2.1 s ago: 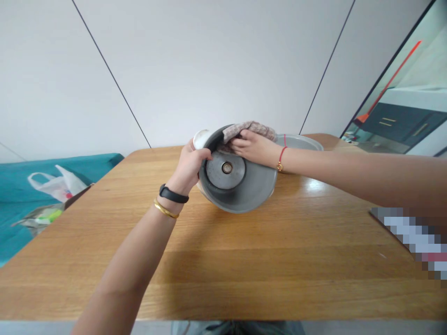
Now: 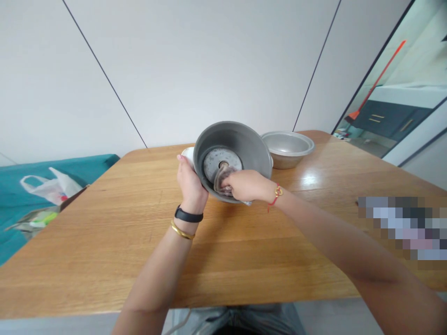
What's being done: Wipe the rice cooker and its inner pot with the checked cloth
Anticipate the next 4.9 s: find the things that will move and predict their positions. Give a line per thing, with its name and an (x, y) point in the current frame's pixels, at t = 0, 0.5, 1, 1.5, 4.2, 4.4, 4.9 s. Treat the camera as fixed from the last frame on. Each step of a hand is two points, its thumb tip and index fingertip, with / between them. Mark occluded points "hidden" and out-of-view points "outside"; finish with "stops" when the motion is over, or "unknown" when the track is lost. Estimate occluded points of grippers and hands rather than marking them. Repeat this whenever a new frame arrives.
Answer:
white rice cooker: (232, 162) (226, 172) (231, 171) (228, 161) (226, 169) stops
checked cloth: (225, 180) (294, 153) (268, 187) (245, 191) (260, 172) (258, 179) (298, 202)
left hand: (178, 153)/(193, 153) (188, 158)/(196, 165) (210, 181)/(205, 175) (222, 180)/(218, 184) (184, 148)/(189, 148) (188, 152)/(190, 148) (177, 193)/(174, 188)
right hand: (232, 188)/(225, 190) (297, 159)/(299, 139) (260, 194)/(274, 172) (233, 207)/(232, 193) (256, 151)/(252, 157) (260, 168)/(256, 168) (292, 195)/(292, 187)

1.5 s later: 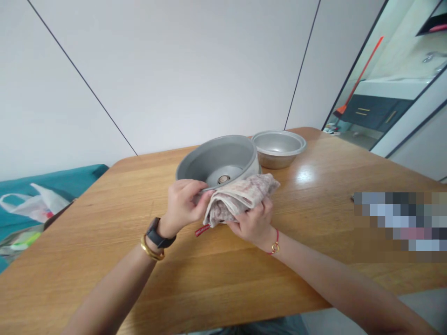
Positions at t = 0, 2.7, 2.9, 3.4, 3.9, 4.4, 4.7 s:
metal inner pot: (279, 149) (279, 149) (279, 149) (279, 149) (285, 142) (213, 143) (214, 156)
checked cloth: (239, 198) (255, 175) (253, 183) (295, 204) stops
left hand: (212, 191)/(209, 194) (173, 156)/(179, 155) (178, 159)/(180, 155) (167, 206)/(164, 199) (173, 210)/(170, 200) (176, 177)/(173, 169) (177, 191)/(174, 182)
right hand: (227, 216)/(225, 202) (249, 154)/(246, 160) (254, 172)/(250, 172) (288, 197)/(288, 189) (311, 135)/(313, 134) (250, 122)/(252, 123) (245, 146)/(249, 150)

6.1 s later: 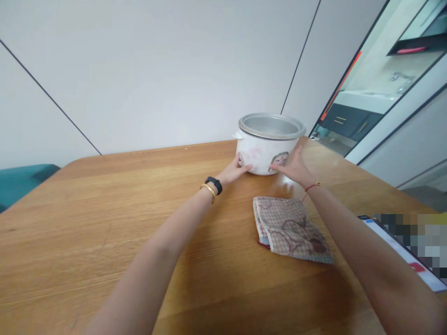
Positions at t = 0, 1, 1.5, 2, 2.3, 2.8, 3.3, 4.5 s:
white rice cooker: (268, 149) (270, 152) (282, 147) stops
metal inner pot: (271, 127) (271, 130) (284, 126) stops
checked cloth: (290, 229) (290, 229) (290, 229) (289, 192) (294, 192) stops
left hand: (251, 171)/(240, 155) (170, 295)/(182, 278) (166, 314)/(179, 297) (163, 298)/(174, 285) (161, 290)/(171, 281) (156, 268)/(164, 260) (156, 263)/(164, 259) (144, 260)/(151, 258)
right hand: (274, 167)/(299, 147) (232, 173)/(223, 167) (241, 157)/(237, 152) (279, 185)/(286, 179) (269, 189)/(277, 180) (257, 216)/(260, 204) stops

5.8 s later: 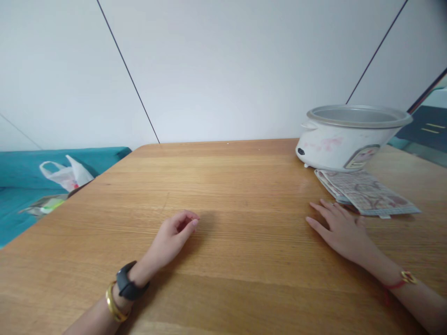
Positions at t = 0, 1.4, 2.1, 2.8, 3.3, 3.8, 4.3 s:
left hand: (198, 220)/(198, 222) (190, 216)/(187, 220) (186, 213)/(186, 216) (188, 216)/(189, 217) (187, 215)/(183, 223) stops

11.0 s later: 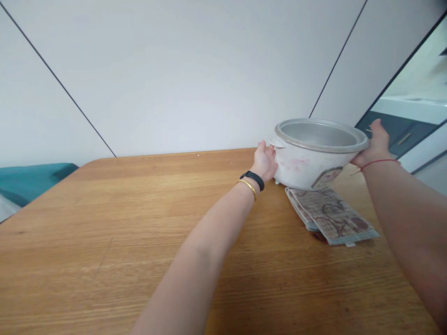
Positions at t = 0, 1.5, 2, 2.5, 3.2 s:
white rice cooker: (316, 160) (121, 178) (97, 184) stops
metal inner pot: (321, 136) (109, 154) (85, 157) stops
checked cloth: (330, 216) (330, 216) (330, 216) (309, 218) (117, 261)
left hand: (263, 140)/(271, 138) outside/(50, 159) (10, 189)/outside outside/(117, 311) (132, 287)/(130, 254)

